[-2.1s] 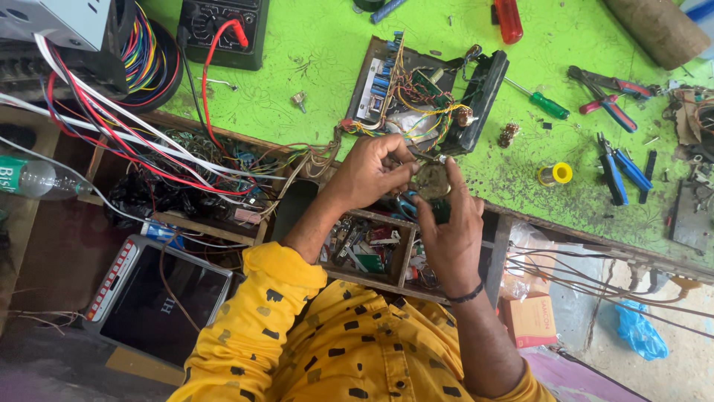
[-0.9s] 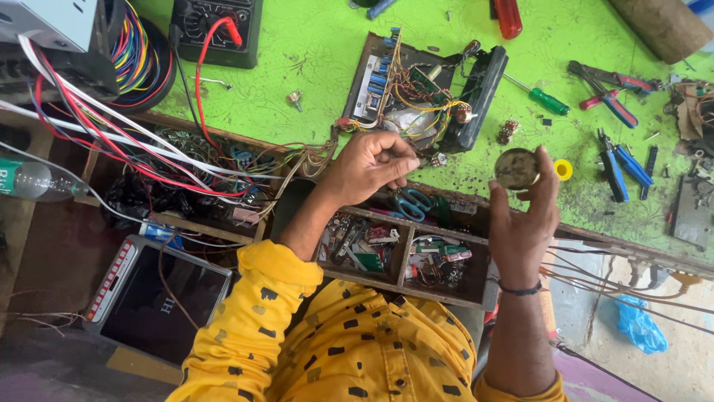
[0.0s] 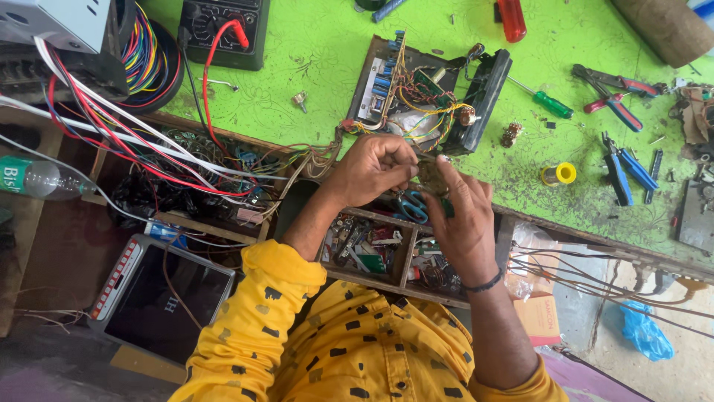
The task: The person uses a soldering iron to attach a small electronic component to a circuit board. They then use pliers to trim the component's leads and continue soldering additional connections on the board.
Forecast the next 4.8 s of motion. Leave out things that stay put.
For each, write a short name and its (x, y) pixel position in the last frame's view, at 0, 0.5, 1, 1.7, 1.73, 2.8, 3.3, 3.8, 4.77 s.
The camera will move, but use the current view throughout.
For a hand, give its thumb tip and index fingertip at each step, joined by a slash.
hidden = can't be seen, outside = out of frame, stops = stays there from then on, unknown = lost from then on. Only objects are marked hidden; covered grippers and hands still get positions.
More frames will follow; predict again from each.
small round flux tin: (433, 176) (428, 176) (509, 173) (502, 171) stops
small metal potentiometer: (443, 160) (443, 160) (443, 160) hidden hidden (389, 160) (393, 163) (395, 160) (389, 166)
left hand: (415, 170)/(406, 173) (415, 168)/(405, 172) (412, 160)/(409, 160) (403, 158)/(402, 157) (403, 158)/(402, 156) (383, 162)/(383, 160) (383, 158)/(380, 160) (379, 162)/(380, 159) (375, 164)/(369, 165)
right hand: (427, 198)/(441, 157) (423, 198)/(435, 159) (487, 185)/(535, 163) (427, 176)/(437, 168) (426, 176)/(437, 168) (402, 159)/(400, 152) (402, 166)/(408, 153) (394, 172)/(402, 161) (403, 171)/(405, 165)

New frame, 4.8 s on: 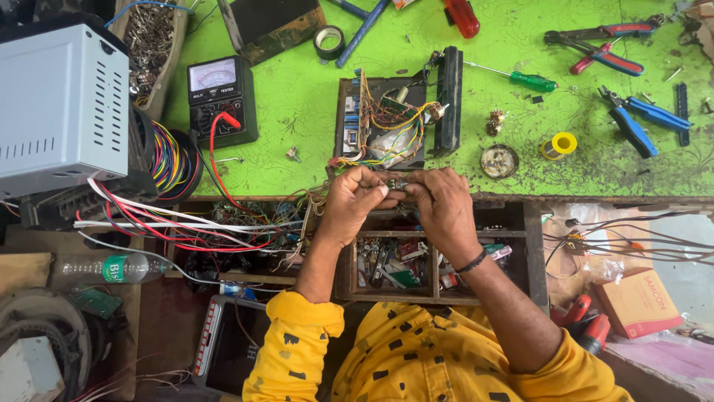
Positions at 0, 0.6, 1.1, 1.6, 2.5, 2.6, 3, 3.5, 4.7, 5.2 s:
blue-handled soldering iron: hidden outside outside (696, 263) (653, 219) (652, 217) (652, 214) (652, 222) (492, 235) (491, 235)
right hand: (411, 186)/(412, 180) outside outside outside (665, 216)/(675, 217) (664, 214)/(675, 214) (661, 212)/(675, 212) (670, 227)/(671, 220) (497, 248)/(504, 233) (496, 248)/(503, 232)

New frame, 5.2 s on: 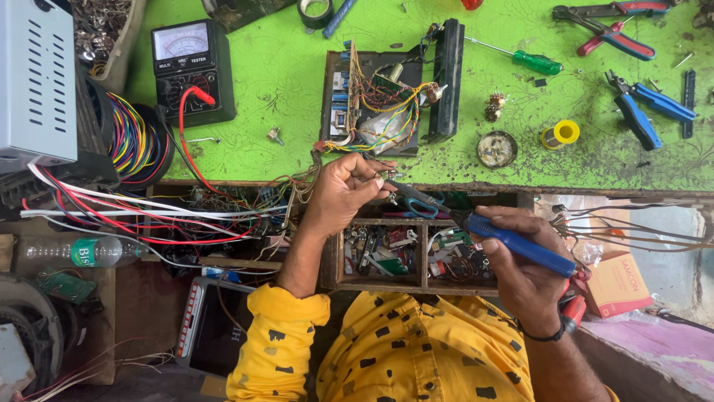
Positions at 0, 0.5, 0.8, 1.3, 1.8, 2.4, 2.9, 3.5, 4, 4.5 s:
blue-handled soldering iron: (486, 229) (516, 239) (449, 158) (434, 150) (517, 247) (457, 254) (454, 251) (499, 249) (437, 154) (429, 135)
right hand: (489, 240)/(497, 224) (515, 262)/(523, 242) (412, 203)/(399, 192) (404, 193)/(388, 175) (500, 266)/(519, 253) (457, 276)/(466, 258) (454, 270)/(462, 254) (498, 273)/(518, 261) (409, 204)/(393, 186) (404, 187)/(383, 164)

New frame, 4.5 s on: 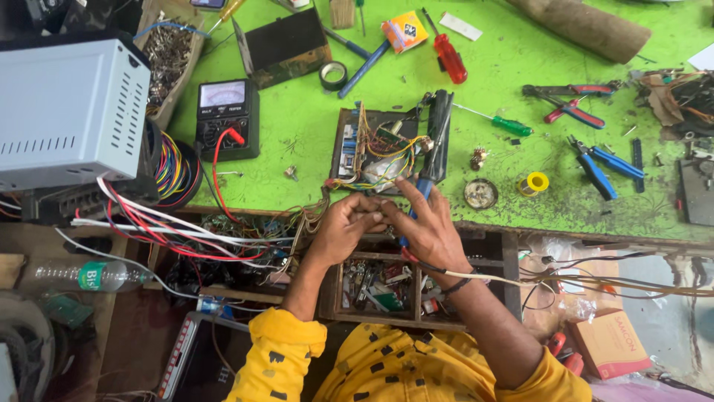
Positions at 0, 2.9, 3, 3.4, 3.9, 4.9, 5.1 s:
blue-handled soldering iron: (425, 182) (553, 180) (553, 182) (552, 180) (556, 179) (546, 183) (550, 179)
right hand: (402, 227)/(384, 205) (493, 199)/(496, 189) stops

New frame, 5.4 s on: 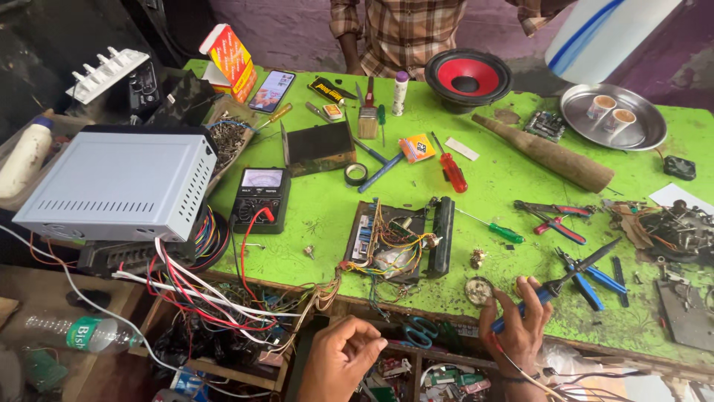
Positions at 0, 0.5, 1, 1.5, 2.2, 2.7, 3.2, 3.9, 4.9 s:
blue-handled soldering iron: (550, 290) (548, 290) (548, 289) (553, 291) (536, 301) (473, 269) (492, 286) (470, 278) (455, 283)
small metal potentiometer: hidden hidden hidden hidden hidden (409, 286) (388, 277) hidden (394, 298)
left hand: (383, 342)/(375, 339) (389, 337)/(378, 317) (458, 347)/(410, 267) (366, 323)/(360, 305) (380, 312)/(381, 300) (400, 292)/(397, 283) (383, 286)/(384, 276) (391, 302)/(389, 289) (387, 299)/(383, 299)
right hand: (494, 300)/(497, 290) (493, 300)/(495, 291) (493, 302)/(496, 290) (496, 300)/(499, 290) (476, 310)/(479, 305) (423, 298)/(430, 283) (437, 303)/(438, 292) (433, 311)/(423, 293) (412, 314)/(410, 299)

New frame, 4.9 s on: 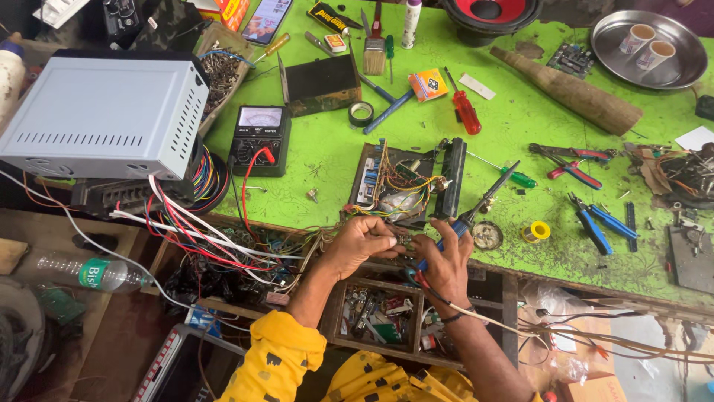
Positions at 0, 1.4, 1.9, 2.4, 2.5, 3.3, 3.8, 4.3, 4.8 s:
blue-handled soldering iron: (462, 224) (486, 319) (464, 305) (461, 304) (461, 303) (490, 312) stops
left hand: (393, 240)/(389, 240) (388, 248)/(383, 251) stops
right hand: (417, 254)/(415, 240) (500, 341)/(503, 324) (468, 323)/(475, 306) (465, 318)/(470, 304) (465, 319)/(469, 304) (499, 332)/(507, 316) stops

